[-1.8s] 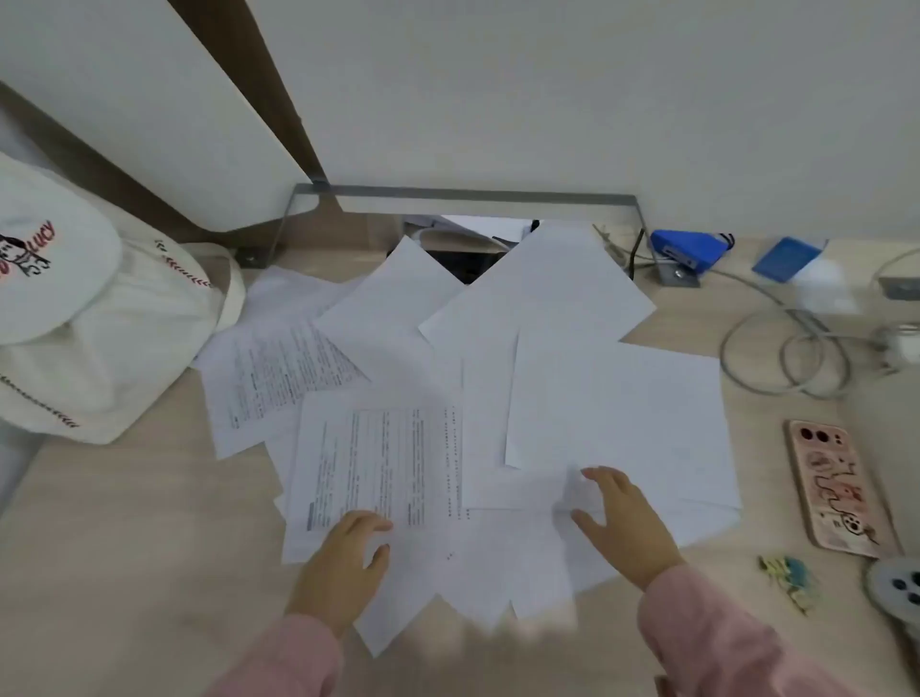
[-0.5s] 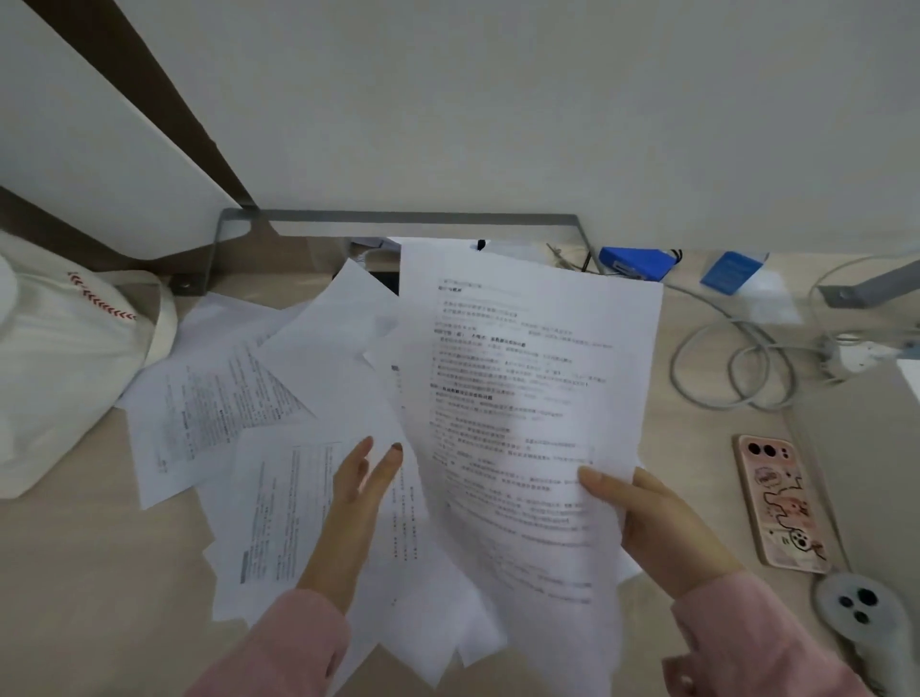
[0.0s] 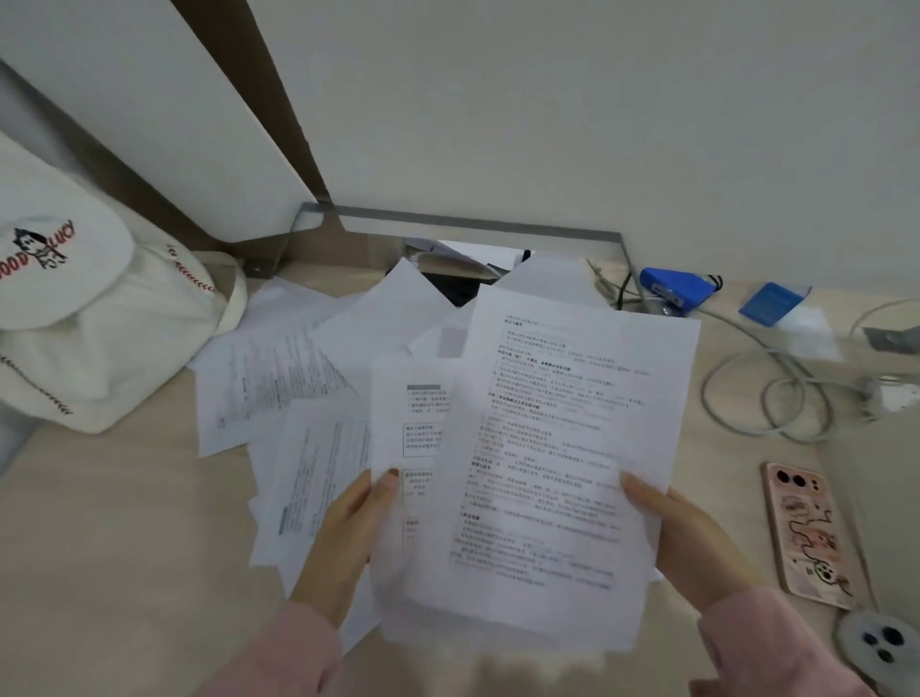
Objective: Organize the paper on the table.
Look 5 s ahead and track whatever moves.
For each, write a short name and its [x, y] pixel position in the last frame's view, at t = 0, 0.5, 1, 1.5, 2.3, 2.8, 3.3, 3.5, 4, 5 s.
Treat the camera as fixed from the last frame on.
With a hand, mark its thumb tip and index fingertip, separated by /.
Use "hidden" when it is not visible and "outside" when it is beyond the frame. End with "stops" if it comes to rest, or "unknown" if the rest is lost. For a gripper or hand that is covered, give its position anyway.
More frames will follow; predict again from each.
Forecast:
densely printed paper sheets: [553, 467] [450, 541] [306, 607] [294, 603] [227, 563] [258, 553] [274, 613] [292, 624] hidden hidden
paper sheet with printed boxes: [323, 481] [323, 481] [323, 481] [323, 481] [309, 427] [300, 428] [287, 481] [292, 486] [313, 494] [296, 480]
paper sheet with printed boxes: [546, 280] [546, 280] [546, 280] [546, 280] [546, 280] [546, 280] [546, 280] [546, 280] [546, 280] [405, 391]
left hand: [401, 473]/[422, 460] [305, 506]/[337, 493] [226, 589]/[234, 586] [209, 595]/[216, 594] [142, 571]/[156, 563] [181, 564]/[193, 557] [202, 479]/[258, 493] [272, 504]/[281, 493] [272, 520]/[282, 501] [274, 521]/[278, 511]
right hand: [620, 476]/[594, 462] [513, 525]/[504, 515] [503, 510]/[506, 492] [482, 523]/[504, 506] [442, 484]/[462, 483] [417, 518]/[430, 492] [361, 589]/[350, 575] [358, 589]/[346, 600] [480, 453]/[499, 416] [402, 358]/[378, 355]

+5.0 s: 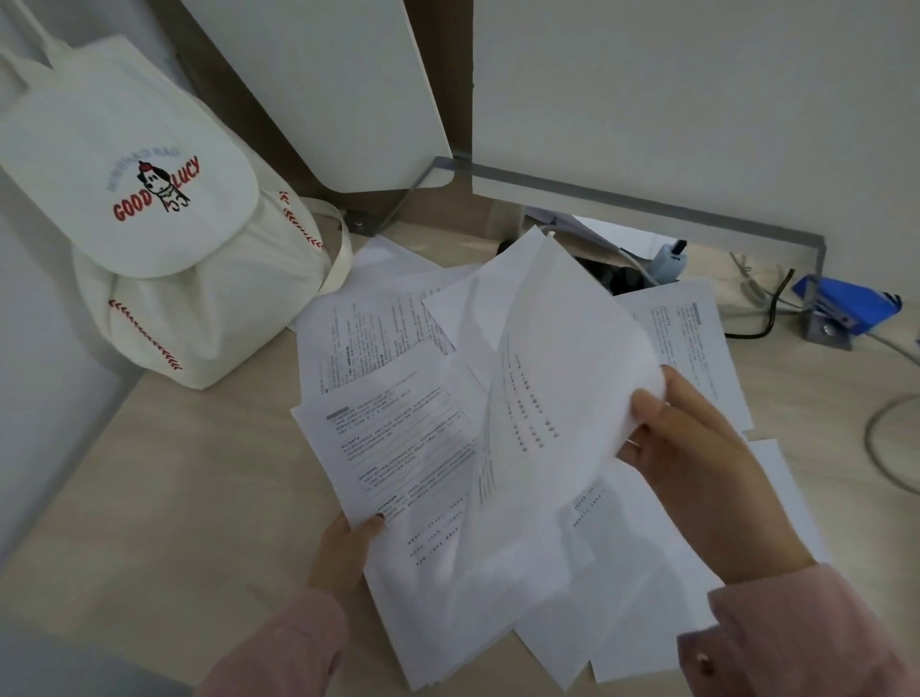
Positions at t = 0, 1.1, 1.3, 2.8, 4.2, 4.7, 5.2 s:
paper sheet with printed boxes: [553, 402] [430, 519] [414, 511] [386, 504] [326, 481] [304, 448] hidden
paper sheet with printed boxes: [482, 295] [482, 295] [482, 295] [482, 374] [480, 468] [443, 519] [412, 521]
left hand: [384, 514]/[382, 499] [422, 548]/[422, 531] [389, 546]/[390, 529] [344, 520]/[343, 502] [294, 487]/[335, 491] [343, 505]/[351, 494] [347, 522]/[349, 499]
right hand: [637, 398]/[606, 391] [493, 650]/[482, 654] [527, 607]/[519, 609] [546, 409]/[535, 418] [557, 513]/[563, 514] [479, 414]/[462, 385] [552, 458]/[585, 427]

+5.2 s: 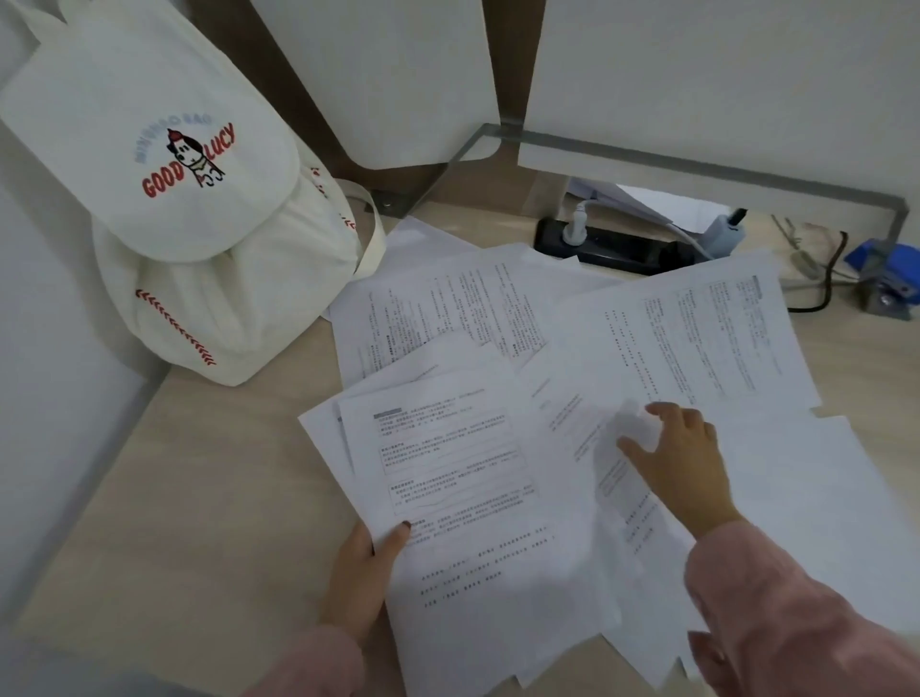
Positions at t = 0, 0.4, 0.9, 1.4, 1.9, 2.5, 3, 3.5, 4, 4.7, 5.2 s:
paper sheet with printed boxes: [474, 517] [475, 518] [514, 514] [531, 501] hidden hidden hidden hidden hidden hidden hidden
paper sheet with printed boxes: [597, 453] [624, 476] [804, 431] [731, 486] [570, 525] [632, 481] [604, 499] [608, 493] [590, 533] [567, 536] [572, 535]
densely printed paper sheet: [812, 503] [812, 503] [812, 503] [812, 503] [812, 503] [843, 547] outside outside [734, 483] [725, 499] [719, 517]
left hand: [409, 523]/[406, 498] [397, 522]/[393, 487] [444, 495]/[450, 461] [510, 463]/[512, 448] [512, 487]/[513, 462] [592, 451]/[603, 417] [546, 484]/[549, 461] [556, 485]/[555, 462] [544, 434]/[561, 457] [564, 494]/[565, 479] [541, 494]/[557, 480]
right hand: [621, 444]/[651, 410] [653, 480]/[681, 469] [917, 506]/[910, 507] [812, 576]/[795, 556] [662, 572]/[658, 563] [829, 635]/[885, 686] outside [820, 497]/[787, 473] [666, 531]/[645, 498] [778, 585]/[764, 575] [772, 605]/[764, 567]

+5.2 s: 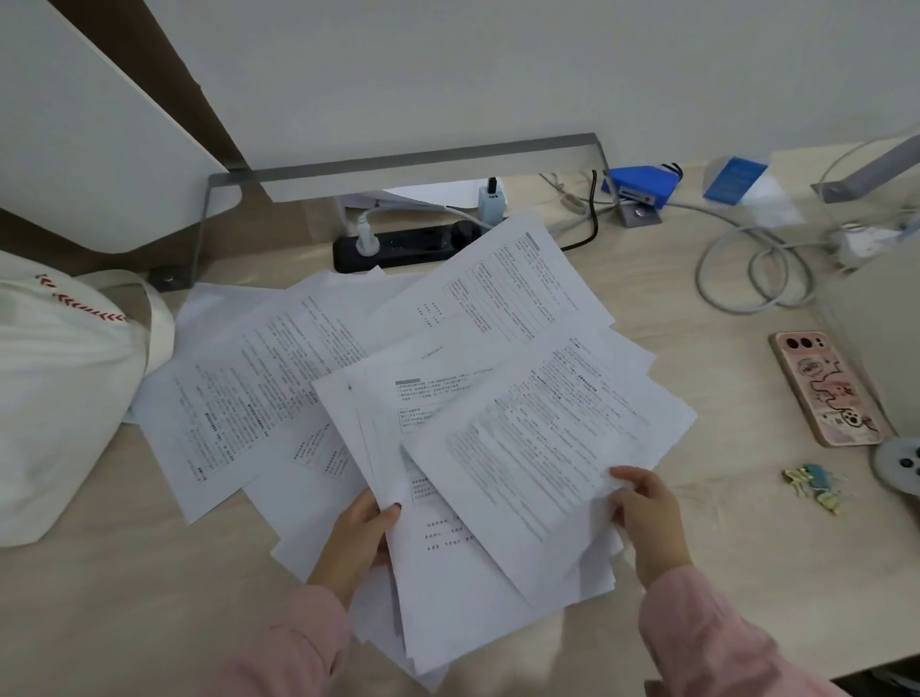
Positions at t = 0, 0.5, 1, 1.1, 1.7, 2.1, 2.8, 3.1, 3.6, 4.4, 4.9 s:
densely printed paper sheet: [546, 453] [481, 528] [500, 503] [503, 495] [494, 438] [487, 423] [593, 424] [734, 460] [721, 460] [660, 444] [660, 444]
paper sheet with printed boxes: [489, 295] [489, 295] [489, 295] [489, 295] [489, 295] [489, 295] [489, 295] [489, 295] [489, 295] [489, 295] [445, 243]
left hand: [401, 502]/[408, 483] [428, 497]/[417, 465] [426, 477]/[430, 439] [412, 463]/[423, 431] [395, 419]/[388, 379] [384, 434]/[376, 403] [495, 442]/[498, 421] [624, 453]/[646, 462] [619, 483]/[635, 482] [381, 519]/[388, 502] [351, 407]/[316, 377]
right hand: [621, 504]/[607, 475] [564, 467]/[529, 451] [556, 439]/[559, 403] [575, 435]/[560, 395] [582, 414]/[569, 373] [590, 400]/[577, 369] [651, 435]/[645, 449] [781, 464]/[768, 461] [780, 474]/[766, 442] [553, 314]/[576, 283] [561, 292]/[556, 297]

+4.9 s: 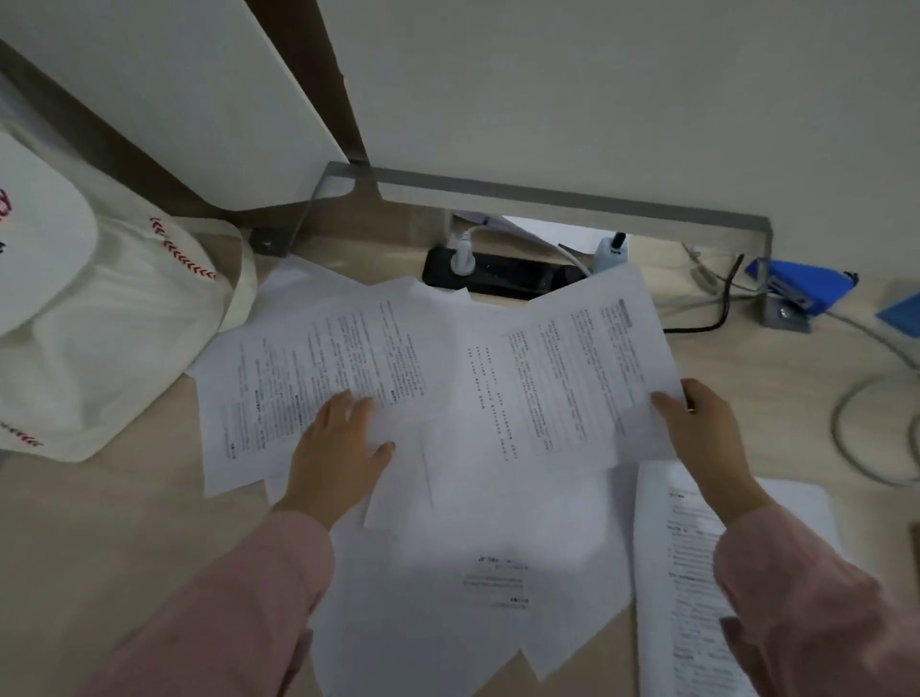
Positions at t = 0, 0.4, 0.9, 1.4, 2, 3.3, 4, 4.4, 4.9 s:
paper sheet with printed boxes: [553, 381] [548, 393] [538, 414] [497, 651] [497, 657] [516, 469] hidden hidden hidden
densely printed paper sheet: [316, 381] [320, 379] [393, 403] [443, 478] [453, 460] [417, 564] [361, 579] [377, 587] [388, 591]
left hand: [391, 435]/[367, 390] [379, 409]/[373, 377] [364, 456]/[420, 441] [321, 530]/[323, 488] [383, 499]/[377, 499] [329, 515]/[305, 471] [287, 541]/[289, 504] [290, 556]/[298, 521] [304, 568]/[312, 534]
right hand: [661, 390]/[653, 392] [670, 405]/[653, 399] [539, 497]/[521, 489] [614, 629]/[596, 622] [586, 617]/[577, 594] [494, 542]/[476, 495] [540, 529]/[559, 503] [512, 542]/[531, 522] [524, 565]/[533, 517]

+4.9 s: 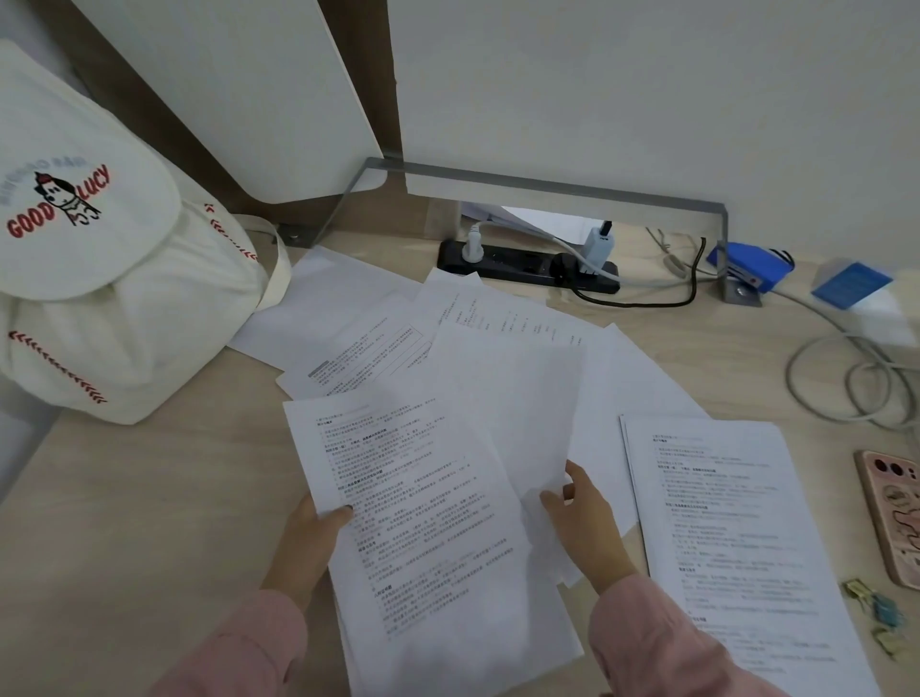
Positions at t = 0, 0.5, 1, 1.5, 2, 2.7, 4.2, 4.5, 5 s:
densely printed paper sheet: [424, 532] [439, 532] [440, 519] [430, 607] hidden hidden hidden hidden hidden
densely printed paper sheet: [510, 417] [512, 402] [518, 360] [439, 450] [408, 520] [343, 524] hidden hidden hidden
paper sheet with printed boxes: [359, 356] [359, 356] [359, 356] [359, 356] [359, 356] [392, 385] [336, 545] [336, 534] [329, 540]
left hand: [354, 505]/[357, 479] [367, 513]/[371, 490] [376, 492]/[369, 475] [368, 454]/[383, 472] [317, 520]/[327, 484] [244, 555]/[254, 520] [273, 549]/[274, 521] stops
right hand: [548, 490]/[552, 455] [557, 498]/[562, 521] [612, 421]/[595, 407] [449, 569]/[447, 564] [519, 477]/[520, 450] [504, 405]/[523, 391] [516, 497]/[511, 484] [532, 499]/[582, 469] [531, 502]/[578, 473]

